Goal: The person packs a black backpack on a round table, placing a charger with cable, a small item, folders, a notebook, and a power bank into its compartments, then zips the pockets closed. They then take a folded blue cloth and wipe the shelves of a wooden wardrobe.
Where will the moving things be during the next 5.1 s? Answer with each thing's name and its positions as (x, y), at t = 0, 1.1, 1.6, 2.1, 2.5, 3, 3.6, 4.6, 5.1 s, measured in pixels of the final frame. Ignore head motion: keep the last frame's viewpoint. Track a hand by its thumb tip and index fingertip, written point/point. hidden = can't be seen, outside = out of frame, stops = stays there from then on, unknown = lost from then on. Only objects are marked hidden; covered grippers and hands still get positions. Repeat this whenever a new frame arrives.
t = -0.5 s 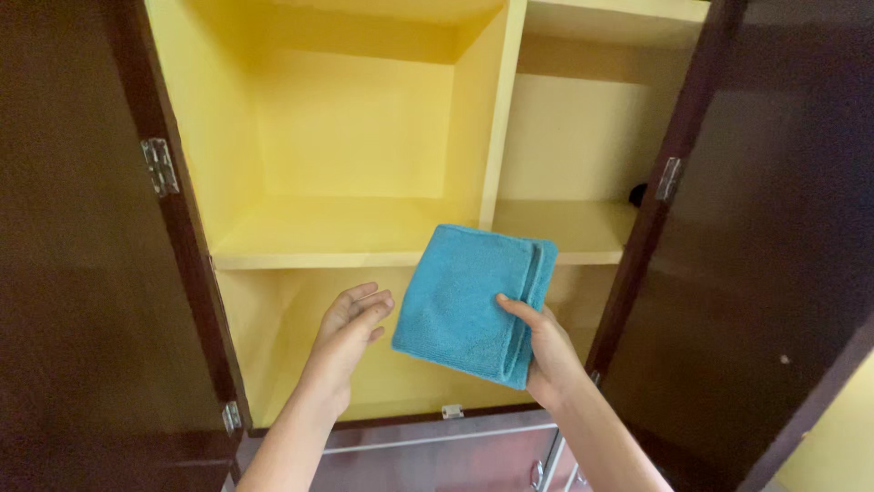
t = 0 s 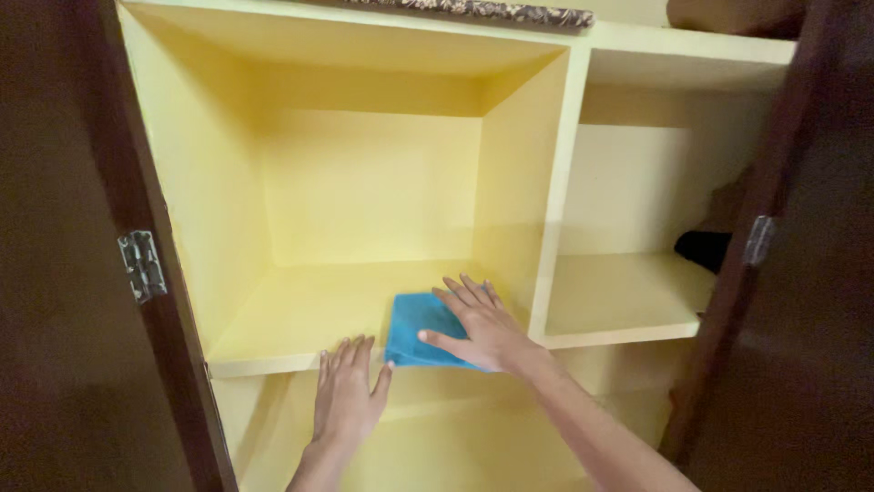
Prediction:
folded blue cloth: (437, 329) (391, 283) (296, 305) (342, 339) (449, 319) (449, 282) (438, 315) (669, 261) (563, 287)
left hand: (388, 367)/(369, 335) (389, 377)/(382, 374) (389, 367)/(371, 363) (402, 413)/(380, 391) (355, 330)/(330, 308) (363, 330)/(335, 306) (362, 337)/(353, 337) (347, 342)/(346, 333) (469, 323)/(449, 321)
right hand: (426, 336)/(436, 288) (355, 290)/(374, 271) (254, 320)/(272, 292) (308, 361)/(312, 322) (416, 335)/(422, 303) (413, 290)/(434, 266) (406, 338)/(418, 297) (641, 304)/(657, 279) (528, 310)/(526, 288)

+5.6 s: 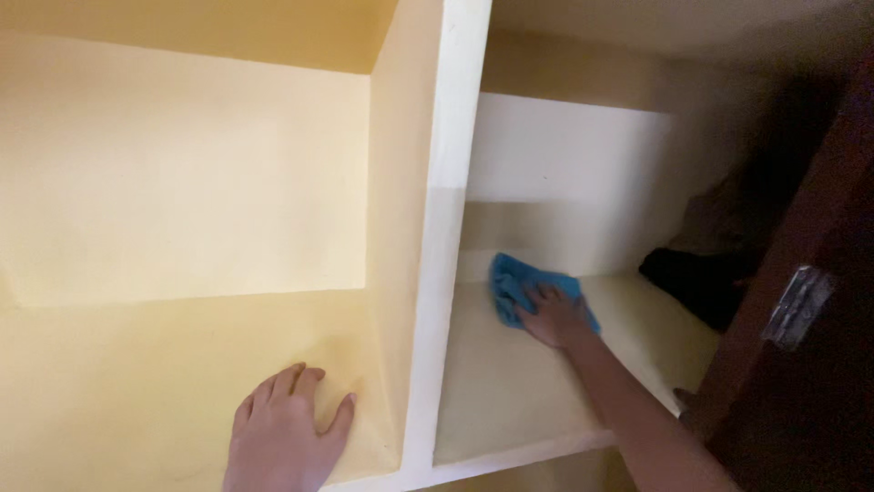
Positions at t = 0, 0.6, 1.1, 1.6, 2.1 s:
folded blue cloth: (541, 297) (544, 357) (492, 315) (585, 323) (439, 346)
left hand: (345, 399)/(315, 368) (343, 389)/(313, 363) (341, 388)/(312, 369) (342, 388)/(316, 366) (376, 387)/(337, 350)
right hand: (510, 307)/(525, 283) (492, 359)/(528, 336) (432, 335)/(451, 297) (527, 324)/(553, 301) (399, 393)/(439, 319)

